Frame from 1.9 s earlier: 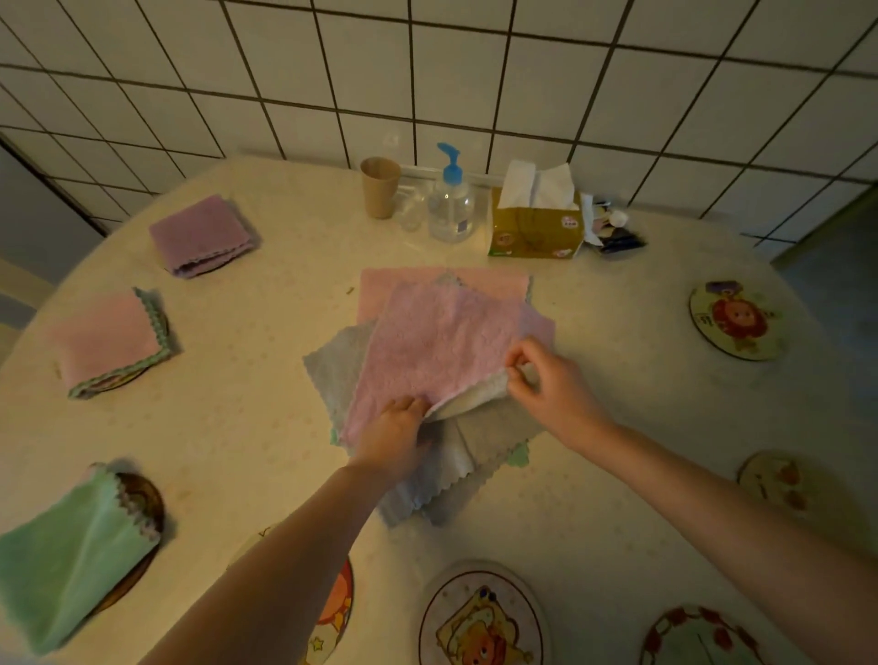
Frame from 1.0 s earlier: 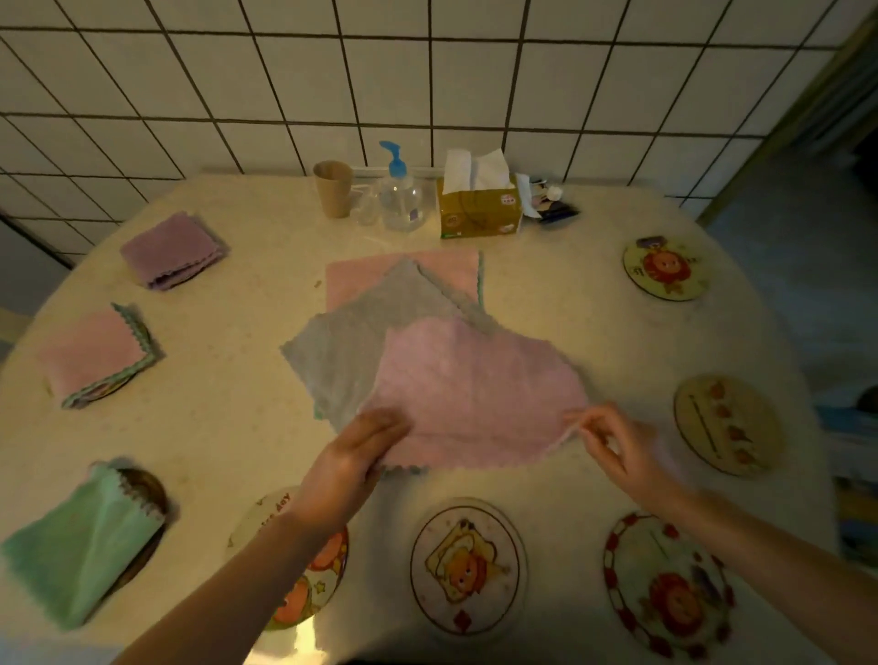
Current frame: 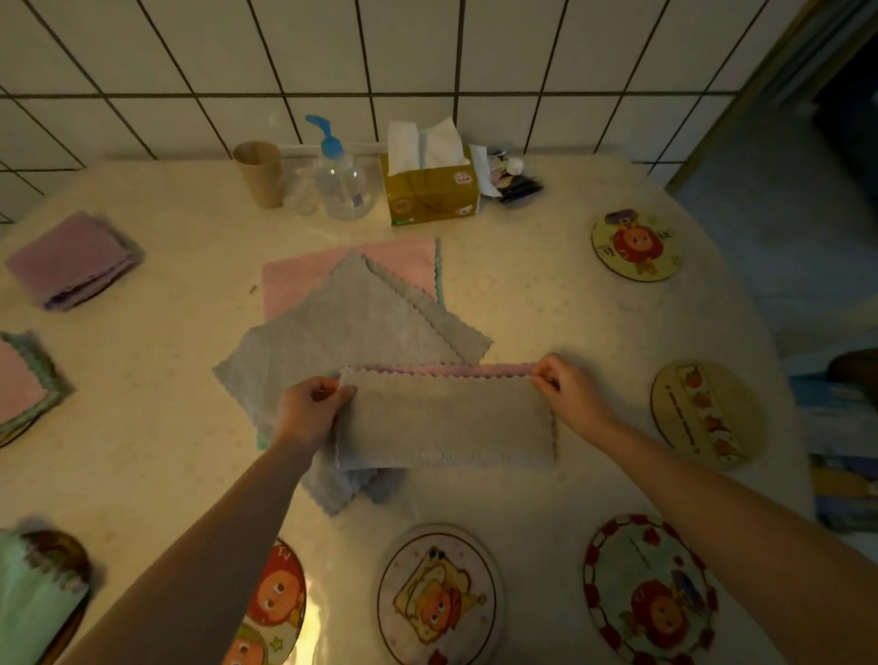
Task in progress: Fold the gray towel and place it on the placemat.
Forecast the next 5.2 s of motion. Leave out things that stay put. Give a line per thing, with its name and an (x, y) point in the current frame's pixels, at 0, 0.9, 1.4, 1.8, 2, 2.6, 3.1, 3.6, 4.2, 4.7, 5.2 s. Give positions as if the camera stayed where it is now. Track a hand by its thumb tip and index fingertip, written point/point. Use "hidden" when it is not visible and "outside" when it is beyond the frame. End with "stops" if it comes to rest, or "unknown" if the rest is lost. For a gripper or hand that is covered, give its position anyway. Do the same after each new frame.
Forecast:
gray and mauve-pink towel: (447, 417) (443, 412) (446, 413) (444, 413) (445, 414) (482, 500) (465, 482) (444, 464) (442, 465) (401, 480) (233, 610)
left hand: (353, 386)/(346, 395) (342, 381)/(333, 371) (372, 515)/(388, 464) (367, 493)/(374, 448) (438, 501)/(453, 438) (486, 593)/(513, 540) (461, 531)/(474, 510) (420, 506)/(429, 506) (401, 487)/(393, 497) (368, 509)/(354, 514) (172, 656)/(158, 653)
right hand: (534, 379)/(537, 381) (539, 364)/(542, 350) (565, 514)/(517, 469) (552, 480)/(502, 454) (558, 471)/(515, 448) (550, 500)/(503, 481) (544, 506)/(502, 471) (465, 433)/(473, 430) (445, 437)/(458, 431) (407, 447)/(411, 422) (244, 555)/(258, 531)

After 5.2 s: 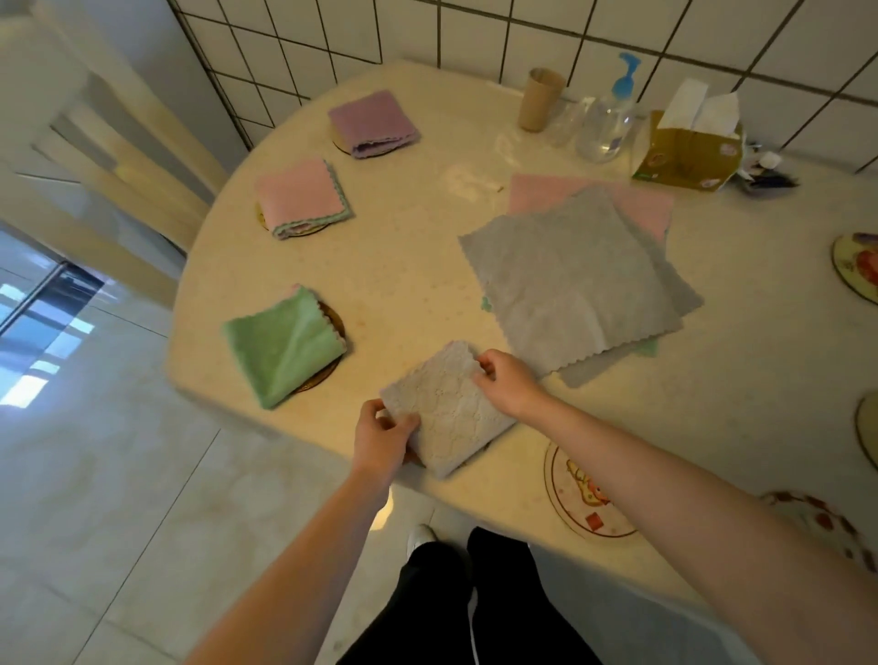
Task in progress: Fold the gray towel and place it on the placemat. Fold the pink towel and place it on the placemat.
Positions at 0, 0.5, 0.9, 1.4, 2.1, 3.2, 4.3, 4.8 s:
mauve-pink and gray towel: (569, 281) (569, 281) (569, 281) (570, 274) (612, 214) (770, 426) (732, 402) (757, 403)
left hand: (413, 411)/(399, 407) (407, 414)/(402, 365) (551, 375)/(562, 349) (611, 350)/(584, 331) (574, 212)/(569, 222) (682, 420)/(679, 422) (665, 346)/(644, 343) (705, 368)/(704, 337)
right hand: (471, 370)/(475, 363) (492, 373)/(500, 372) (652, 351)/(645, 341) (651, 326)/(651, 327) (732, 182)/(726, 177) outside (830, 393)/(839, 387) (865, 390)/(867, 374)

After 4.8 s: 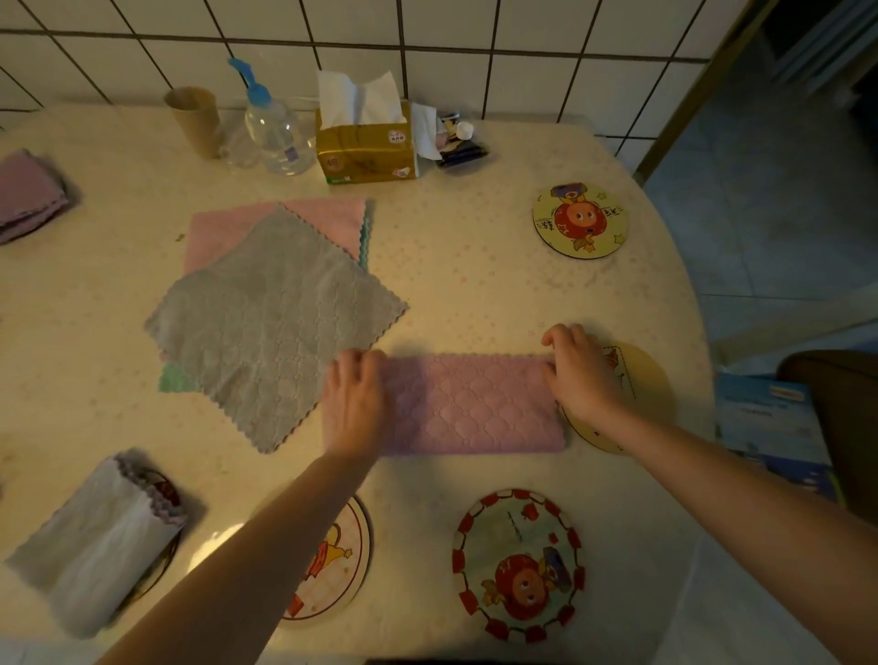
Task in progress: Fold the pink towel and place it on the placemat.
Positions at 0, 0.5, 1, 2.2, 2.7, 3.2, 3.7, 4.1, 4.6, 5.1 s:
mauve-pink and gray towel: (460, 404) (454, 408) (454, 414) (417, 441) (421, 447) (423, 450) (394, 456) (316, 549) (315, 563) (314, 560)
left hand: (387, 392)/(379, 358) (430, 496)/(431, 440) (411, 480)/(400, 431) (393, 443)/(393, 451) (385, 450)/(392, 459) (393, 492)/(375, 488) (380, 517)/(364, 508) (296, 617)/(279, 614) (270, 634)/(205, 571) (270, 451)/(275, 410)
right hand: (547, 362)/(548, 345) (563, 474)/(517, 440) (561, 473)/(526, 464) (444, 418)/(445, 416) (455, 422)/(464, 429) (421, 402)/(432, 377) (395, 400)/(394, 390) (310, 478)/(315, 450) (317, 478)/(317, 452) (389, 351)/(375, 344)

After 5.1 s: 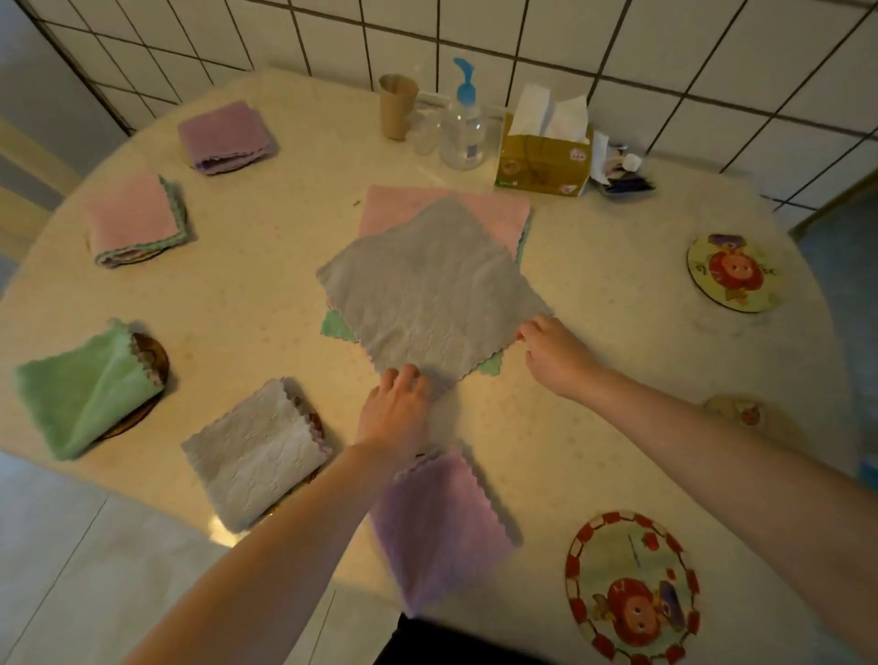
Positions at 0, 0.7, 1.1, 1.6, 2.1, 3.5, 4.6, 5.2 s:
mauve-pink and gray towel: (434, 291) (427, 288) (422, 275) (527, 216) (638, 477) (622, 431) (632, 404) (625, 401)
left hand: (418, 412)/(427, 377) (422, 392)/(426, 376) (421, 335)/(413, 332) (433, 252)/(445, 245) (552, 538)/(565, 530) (536, 380)/(528, 388) (605, 428)/(616, 398) (570, 460)/(557, 412)
right hand: (538, 350)/(523, 340) (516, 349)/(519, 323) (541, 324)/(528, 316) (652, 210)/(644, 202) (769, 610)/(738, 576) (724, 399)/(722, 402) (700, 442)/(684, 420) (698, 487)/(667, 454)

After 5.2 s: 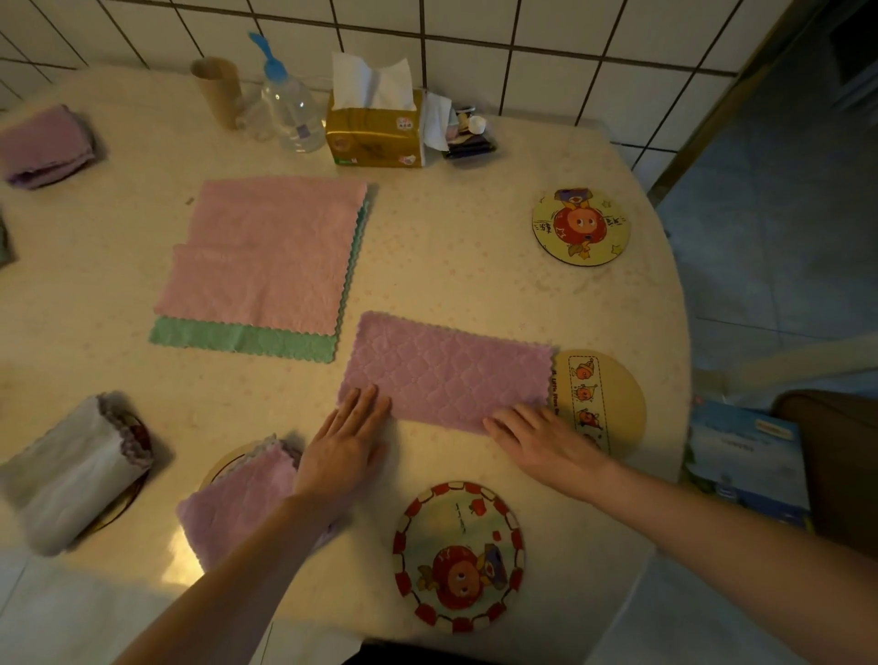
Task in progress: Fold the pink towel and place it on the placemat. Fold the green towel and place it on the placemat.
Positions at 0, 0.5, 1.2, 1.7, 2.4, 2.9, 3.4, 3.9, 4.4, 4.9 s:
mauve-pink and gray towel: (447, 373) (431, 426) (410, 423) (417, 419) (417, 420) (460, 516) (464, 554) stops
green and peach-pink towel: (268, 255) (268, 255) (268, 255) (268, 255) (268, 255) (268, 255) (268, 255) (268, 255) (268, 255) (255, 241)
left hand: (385, 440)/(384, 392) (458, 518)/(466, 475) (392, 454)/(384, 495) (383, 433)/(384, 448) (363, 405)/(351, 407) (402, 525)/(389, 504) (398, 559)/(391, 558) (307, 428)/(318, 406) (278, 338)/(285, 304) (290, 333)/(290, 295)
right hand: (524, 448)/(496, 420) (483, 513)/(464, 494) (463, 457)/(458, 454) (450, 405)/(463, 412) (425, 415)/(463, 400) (503, 521)/(504, 502) (517, 554)/(522, 534) (437, 407)/(425, 394) (322, 329)/(324, 317) (303, 297)/(307, 290)

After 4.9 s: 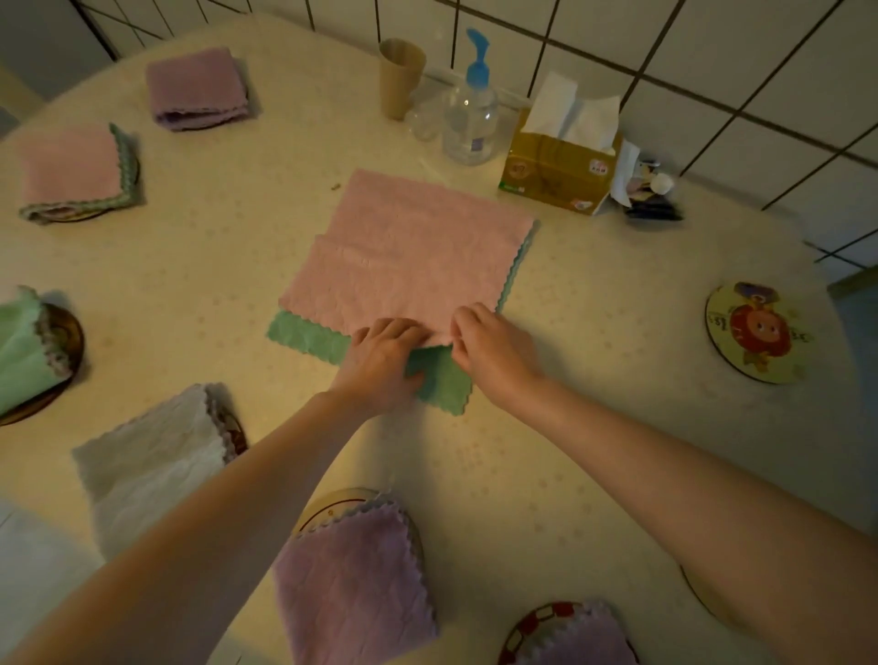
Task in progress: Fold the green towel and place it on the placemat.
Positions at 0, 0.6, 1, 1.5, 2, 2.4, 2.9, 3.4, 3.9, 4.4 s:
green and peach-pink towel: (409, 256) (501, 167) (673, 392) (678, 510) (642, 462) (628, 454) (651, 459) (646, 458) (654, 467) (634, 510)
left hand: (422, 370)/(430, 326) (391, 193)/(405, 156) (598, 469)/(613, 433) (622, 635)/(631, 615) (579, 451)/(579, 460) (561, 427)/(548, 445) (583, 494)/(540, 460) (648, 578)/(661, 518) (563, 506)/(573, 493) (657, 632)/(657, 573)
right hand: (456, 339)/(460, 331) (646, 148)/(645, 141) (872, 476)/(865, 443) (856, 624)/(846, 615) (778, 434)/(772, 435) (754, 413)/(745, 413) (805, 449)/(798, 432) (802, 556)/(735, 506) (791, 565)/(751, 556) (748, 654)/(719, 646)

